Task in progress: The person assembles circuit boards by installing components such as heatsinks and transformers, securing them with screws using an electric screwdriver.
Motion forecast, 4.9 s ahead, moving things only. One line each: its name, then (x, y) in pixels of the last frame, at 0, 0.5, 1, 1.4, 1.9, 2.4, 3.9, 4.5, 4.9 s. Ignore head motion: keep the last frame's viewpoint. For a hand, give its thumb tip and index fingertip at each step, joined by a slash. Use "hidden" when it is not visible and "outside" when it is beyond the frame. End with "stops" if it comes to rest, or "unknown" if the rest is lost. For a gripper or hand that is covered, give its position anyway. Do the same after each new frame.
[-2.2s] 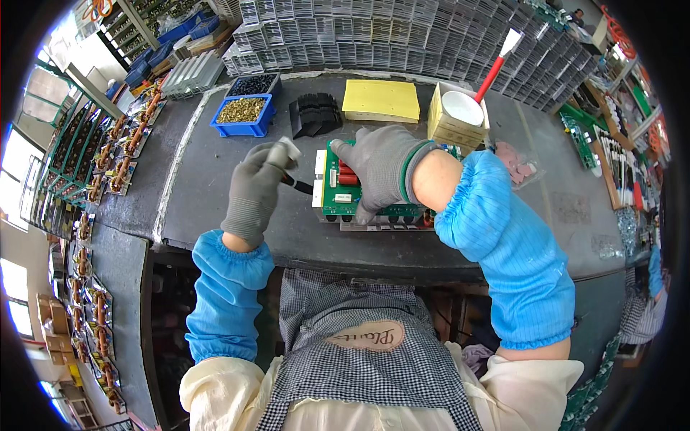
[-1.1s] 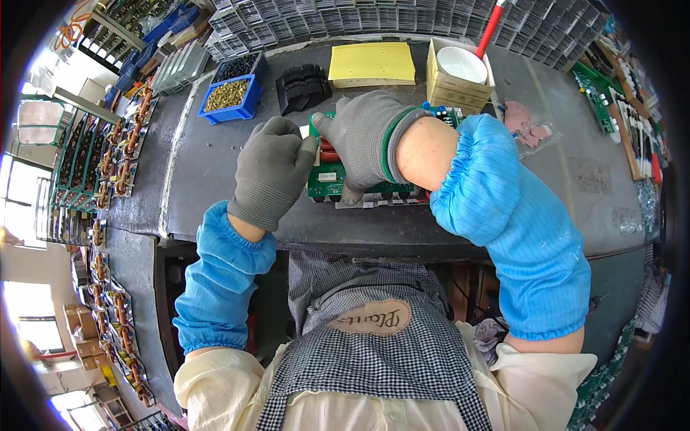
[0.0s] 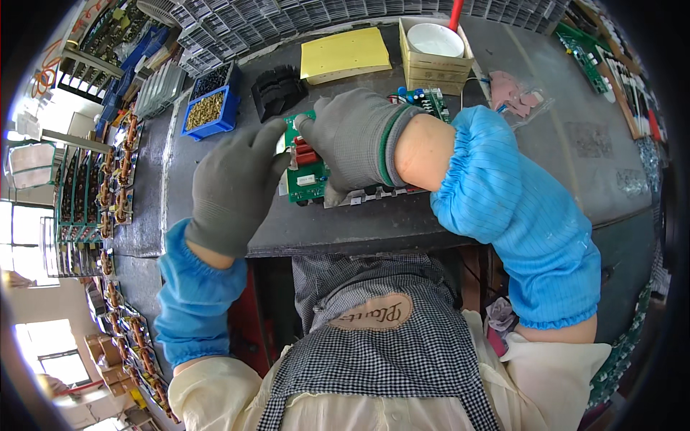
orange electric screwdriver: hidden hidden hidden hidden hidden hidden (570, 293) (590, 252) (655, 213)
left hand: (289, 154)/(277, 144) (284, 173)/(284, 155) (292, 169)/(291, 143) (277, 172)/(273, 151) (283, 161)/(277, 143) (294, 171)/(286, 145) (186, 167)/(190, 154) (186, 195)/(195, 190) (259, 214)/(280, 220)
right hand: (345, 197)/(327, 131) (336, 193)/(318, 129) (346, 196)/(316, 118) (350, 195)/(318, 116) (358, 190)/(317, 114) (367, 199)/(316, 119) (594, 287)/(601, 269) (592, 262)/(601, 250) unknown

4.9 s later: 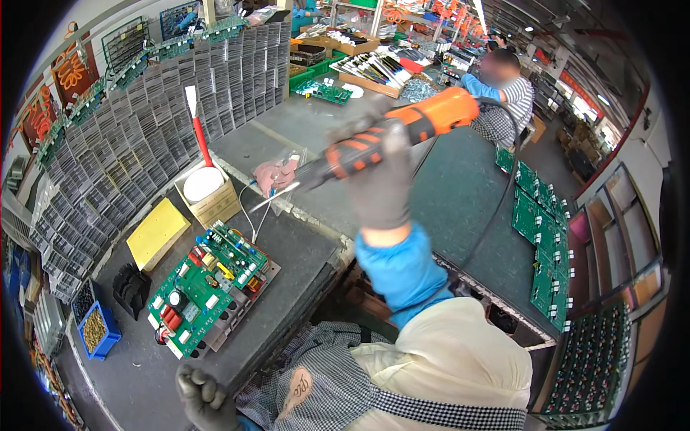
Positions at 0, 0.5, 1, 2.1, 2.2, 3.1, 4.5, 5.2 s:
orange electric screwdriver: (388, 138) (258, 253) (249, 267) (257, 267) (258, 265) (260, 226) (361, 189) (302, 211)
black plastic insulating sheet: hidden hidden hidden hidden hidden hidden (124, 348) (160, 342)
left hand: (177, 379)/(193, 375) (186, 372)/(207, 368) (180, 374)/(199, 376) (179, 371)/(188, 364) (180, 373)/(187, 364) (138, 390)/(145, 379) (115, 341)/(126, 350) (153, 336)/(162, 341)
right hand: (392, 129)/(377, 99) (214, 323)/(189, 229) (211, 332)/(180, 243) (215, 321)/(189, 240) (216, 322)/(190, 237) (293, 198)/(242, 155) (407, 174)/(355, 126) (341, 204)/(280, 137)

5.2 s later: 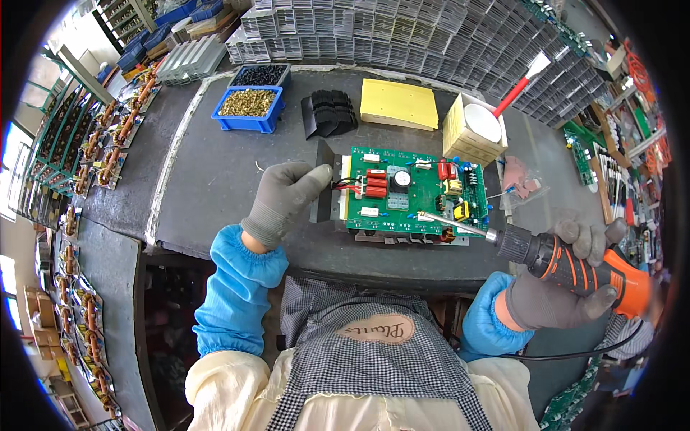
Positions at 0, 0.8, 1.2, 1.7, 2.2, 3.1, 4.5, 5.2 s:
orange electric screwdriver: (574, 267) (545, 188) (486, 115) (466, 95) (359, 37) (435, 142) (489, 160) (363, 85)
left hand: (327, 172)/(324, 182) (330, 171)/(328, 186) (331, 168)/(328, 182) (333, 167)/(333, 178) (330, 169)/(330, 177) (250, 167)/(297, 161) (333, 234)/(326, 143) (340, 232)/(347, 142)
right hand: (605, 306)/(614, 218) (591, 210)/(568, 104) (465, 105)/(472, 50) (436, 93)/(449, 43) (305, 67)/(324, 27) (448, 100)/outside (477, 129)/(459, 52) (316, 120)/(315, 66)

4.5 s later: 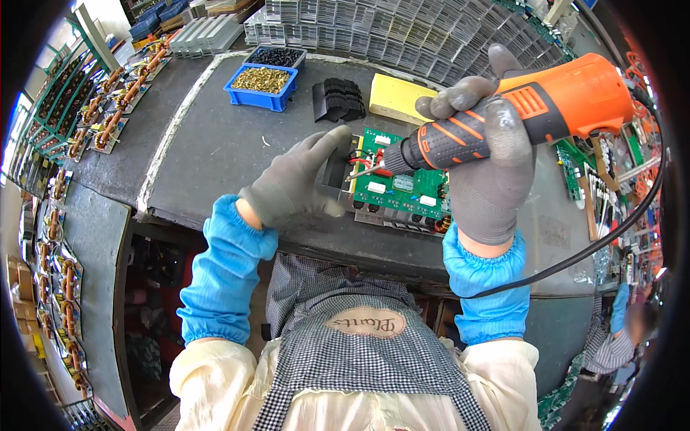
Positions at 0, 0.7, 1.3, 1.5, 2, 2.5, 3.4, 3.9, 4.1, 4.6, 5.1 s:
green circuit board assembly with heatsink: (415, 180) (415, 180) (415, 180) (415, 180) (415, 180) (415, 180) (415, 180) (415, 180) (416, 179) (407, 206) (363, 194)
orange electric screwdriver: (512, 116) (407, 59) (431, 62) (602, 151) (535, 325) (530, 339) stops
black plastic insulating sheet: (336, 165) (336, 167) (335, 163) (338, 159) (338, 159) (338, 159) (338, 159) (338, 159) (335, 154) (385, 118) (434, 141)
left hand: (336, 212)/(340, 122) (342, 211)/(360, 124) (347, 209)/(339, 118) (346, 212)/(326, 119) (336, 216)/(331, 186) (334, 205)/(330, 189) (348, 198)/(339, 187) (346, 200)/(336, 185) (352, 232)/(326, 193) (355, 139)/(351, 150) (409, 176)/(395, 124)
right hand: (496, 106)/(481, 51) (359, 83)/(356, 43) (397, 95)/(362, 45) unknown

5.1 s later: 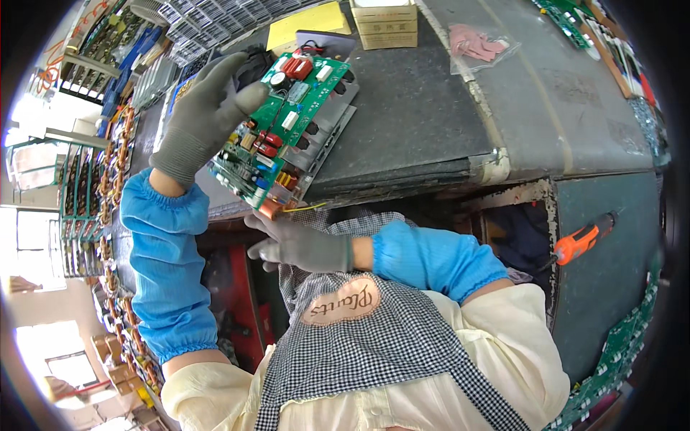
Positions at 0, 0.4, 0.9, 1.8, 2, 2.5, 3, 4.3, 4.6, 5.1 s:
black plastic insulating sheet: (327, 43) (333, 47) (337, 46) (355, 54) (355, 54) (355, 54) (355, 54) (348, 63) (352, 68) (347, 64)
left hand: (260, 91)/(241, 60) (290, 112)/(269, 57) (294, 194)/(273, 173) (280, 157)/(272, 153) (280, 156)/(272, 154) (280, 153)/(270, 152) (280, 152)/(272, 151) (322, 141)/(327, 147) (312, 137)/(270, 110) (310, 120)/(273, 87)
right hand: (261, 252)/(253, 210) (271, 261)/(253, 244) (388, 87)/(378, 60) (373, 117)/(362, 93) (373, 117)/(362, 94) (374, 118)/(364, 90) (374, 118)/(364, 88) (358, 108)/(353, 91) (356, 108)/(352, 89) (352, 108)/(352, 86)

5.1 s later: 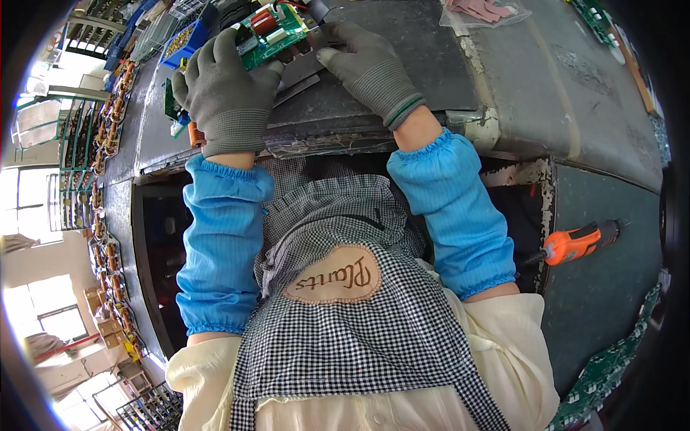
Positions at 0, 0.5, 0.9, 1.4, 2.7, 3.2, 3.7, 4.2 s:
green circuit board assembly with heatsink: (244, 62) (245, 60) (245, 57) (246, 59) (236, 74) (280, 68) (286, 69) (264, 66)
black plastic insulating sheet: (319, 9) (320, 11) (319, 10) (314, 8) outside (234, 8) (234, 3) outside
left hand: (275, 63)/(236, 30) (274, 65)/(233, 31) (273, 63)/(232, 32) (275, 66)/(234, 34) (237, 195)/(268, 164) (282, 223)/(320, 185) (221, 50)/(251, 44) (204, 39)/(254, 31)
right hand: (321, 52)/(327, 33) (321, 53)/(327, 32) (318, 53)/(327, 32) (315, 45)/(322, 32) (314, 166)/(306, 149) (388, 155)/(369, 148) (332, 135)/(313, 139) (307, 146)/(294, 142)

